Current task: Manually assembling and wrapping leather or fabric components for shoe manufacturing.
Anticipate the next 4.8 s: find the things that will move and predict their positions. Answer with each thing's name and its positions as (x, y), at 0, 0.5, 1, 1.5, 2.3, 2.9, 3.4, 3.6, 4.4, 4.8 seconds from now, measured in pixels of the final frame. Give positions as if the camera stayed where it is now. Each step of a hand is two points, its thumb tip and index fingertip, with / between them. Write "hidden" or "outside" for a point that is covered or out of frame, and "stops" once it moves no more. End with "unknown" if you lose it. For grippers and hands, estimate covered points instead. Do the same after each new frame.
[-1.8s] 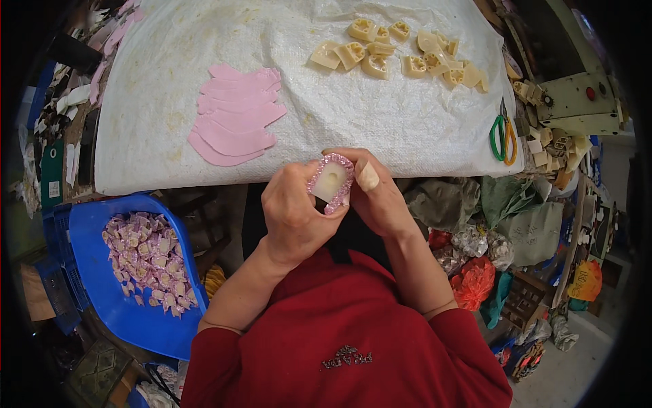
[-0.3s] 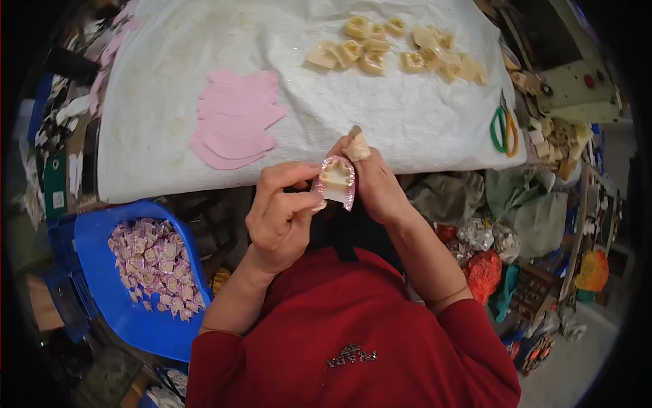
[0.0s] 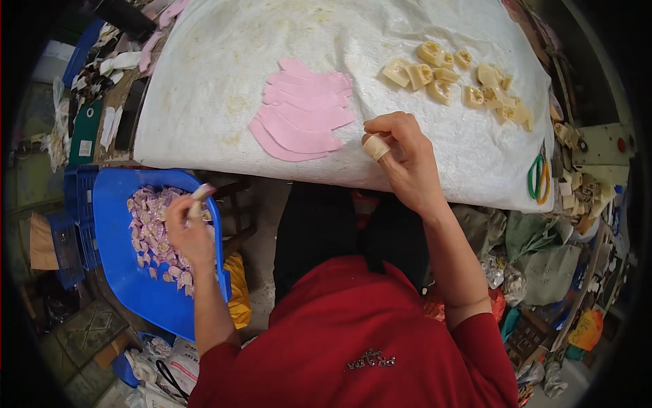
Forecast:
beige plastic heel block: (446, 75) (446, 75) (446, 75) (446, 75) (452, 107) (455, 134) (410, 192) (400, 199) (389, 182) (383, 182)
curved pink fabric strip: (295, 137) (287, 134) (365, 98) (396, 94) (351, 154) (343, 154) (368, 167) (369, 170) (363, 174) (367, 178)
left hand: (195, 206)/(192, 201) (251, 168)/(254, 157) (292, 168)/(298, 150) (324, 168)/(315, 133) (338, 147)/(360, 139) (333, 153)/(356, 138) (352, 168)/(380, 151) (354, 174)/(386, 161) (345, 177)/(358, 162) (366, 193)/(370, 177)
right hand: (368, 142)/(368, 127) (320, 145)/(316, 137) (400, 108)/(398, 110) (420, 121)/(421, 121) (448, 101)/(438, 74) (463, 145)/(460, 122) (409, 199)/(430, 180) (396, 197)/(416, 186) (395, 199)/(402, 186) (393, 202)/(392, 194)

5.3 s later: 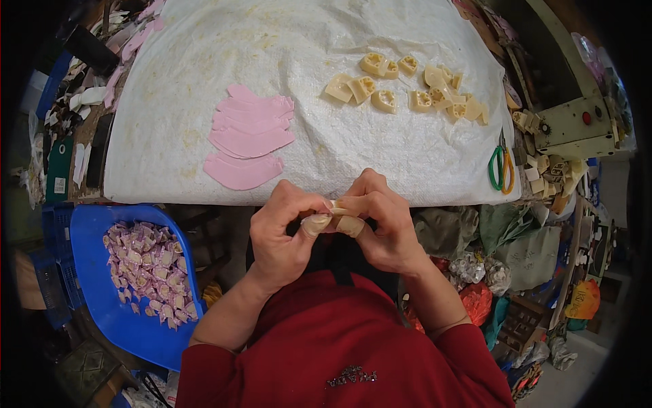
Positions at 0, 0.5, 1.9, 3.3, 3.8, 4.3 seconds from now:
beige plastic heel block: (335, 209) (324, 218) (336, 228) (344, 217) (342, 226) (321, 222)
curved pink fabric strip: (326, 204) (313, 209) (350, 231) (355, 219) (331, 214) (315, 203)
left hand: (329, 212)/(326, 207) (322, 222)/(318, 219) (327, 232)/(320, 235) (334, 228)/(335, 224) (333, 218)/(347, 185) (293, 216)/(310, 166)
right hand: (342, 224)/(344, 212) (341, 227)/(338, 219) (355, 216)/(345, 193) (377, 221)/(359, 186) (340, 240)/(341, 201) (381, 344)/(382, 337)

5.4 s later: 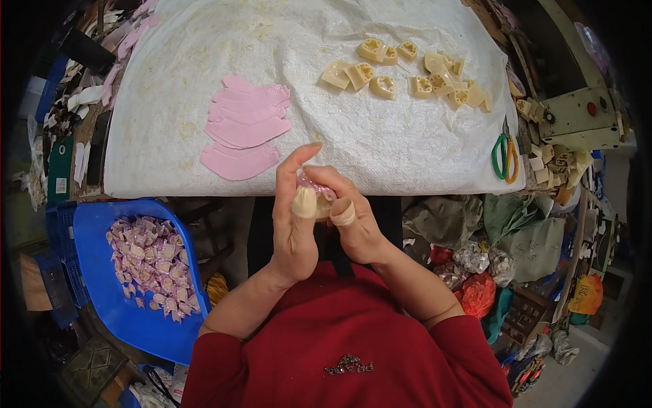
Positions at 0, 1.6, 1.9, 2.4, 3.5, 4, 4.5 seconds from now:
beige plastic heel block: (320, 204) (331, 192) (338, 206) (341, 210) (226, 195) hidden hidden
curved pink fabric strip: (318, 190) (332, 185) (330, 219) (342, 224) (229, 182) hidden hidden
left hand: (303, 193)/(307, 149) (327, 207)/(336, 173) (338, 219)/(339, 181) (349, 217)/(337, 185) (240, 197)/(216, 180) (144, 251)/(123, 251) (265, 181)/(258, 155)
right hand: (326, 207)/(302, 191) (354, 184)/(340, 188) (360, 174)/(351, 183) (355, 181)/(341, 185) (291, 180)/(287, 155) (263, 183)/(255, 170) (268, 144)/(266, 137)

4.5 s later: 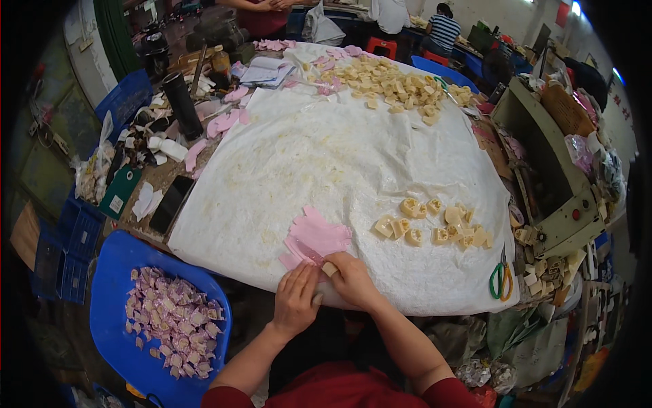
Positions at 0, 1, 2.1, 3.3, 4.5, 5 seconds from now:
beige plastic heel block: (400, 227) (400, 227) (386, 304) (375, 300) (372, 308) (379, 318)
curved pink fabric strip: (314, 252) (348, 287) (357, 289) (364, 301) (363, 303) (388, 307)
left hand: (319, 293)/(320, 273) (344, 284)/(351, 273) (356, 293)/(373, 288) (362, 304)/(364, 298) (363, 314)/(366, 313) (369, 323)/(369, 321)
right hand: (327, 267)/(326, 261) (410, 250)/(413, 231) (384, 308)/(397, 296) (381, 313)/(379, 308) (378, 322)/(379, 315) (403, 306)/(390, 300)

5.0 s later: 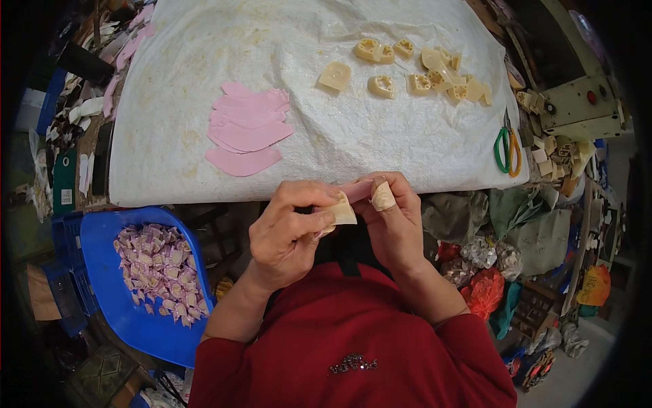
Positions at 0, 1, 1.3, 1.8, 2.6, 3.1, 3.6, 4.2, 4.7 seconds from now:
beige plastic heel block: (338, 212) (341, 222) (344, 203) (347, 198) (354, 203) (348, 210) (353, 223) (338, 202) (339, 194)
curved pink fabric strip: (354, 191) (358, 232) (356, 210) (334, 203) (361, 210) (337, 202) (342, 205) (328, 194) (339, 189)
left hand: (330, 220)/(326, 218) (336, 224)/(335, 229) (340, 212)/(333, 206) (346, 203)/(339, 196) (354, 212)/(344, 205) (342, 211)/(350, 168) (331, 212)/(337, 163) (334, 198)/(326, 162) (347, 230)/(319, 153)
right hand: (380, 184)/(360, 178) (352, 223)/(336, 188) (350, 198)/(339, 170) (350, 207)/(350, 186) (389, 198)/(366, 180) (352, 228)/(353, 188) (357, 188)/(338, 191) (352, 204)/(331, 178) (339, 200)/(346, 173)

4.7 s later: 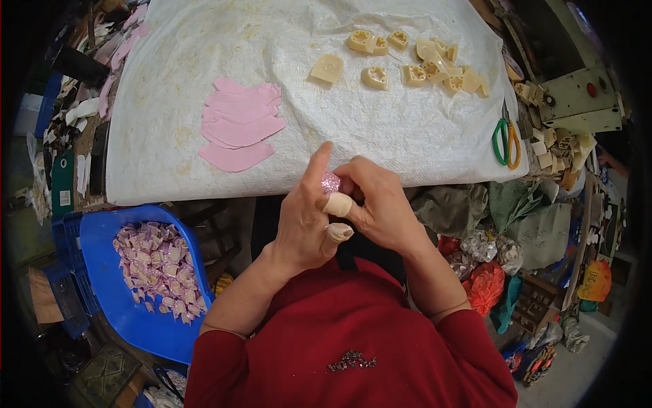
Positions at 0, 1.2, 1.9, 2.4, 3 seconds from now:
beige plastic heel block: (329, 187) (347, 197) (304, 195) (204, 200) hidden
curved pink fabric strip: (330, 182) (353, 211) (306, 177) (208, 190) hidden
left hand: (338, 224)/(310, 146) (359, 201)/(339, 180) (324, 196)/(297, 183) (219, 198)/(195, 188) (163, 213)/(151, 199)
right hand: (331, 193)/(338, 166) (358, 173)/(346, 174) (319, 184)/(308, 173) (313, 163)/(305, 146) (274, 156)/(263, 142)

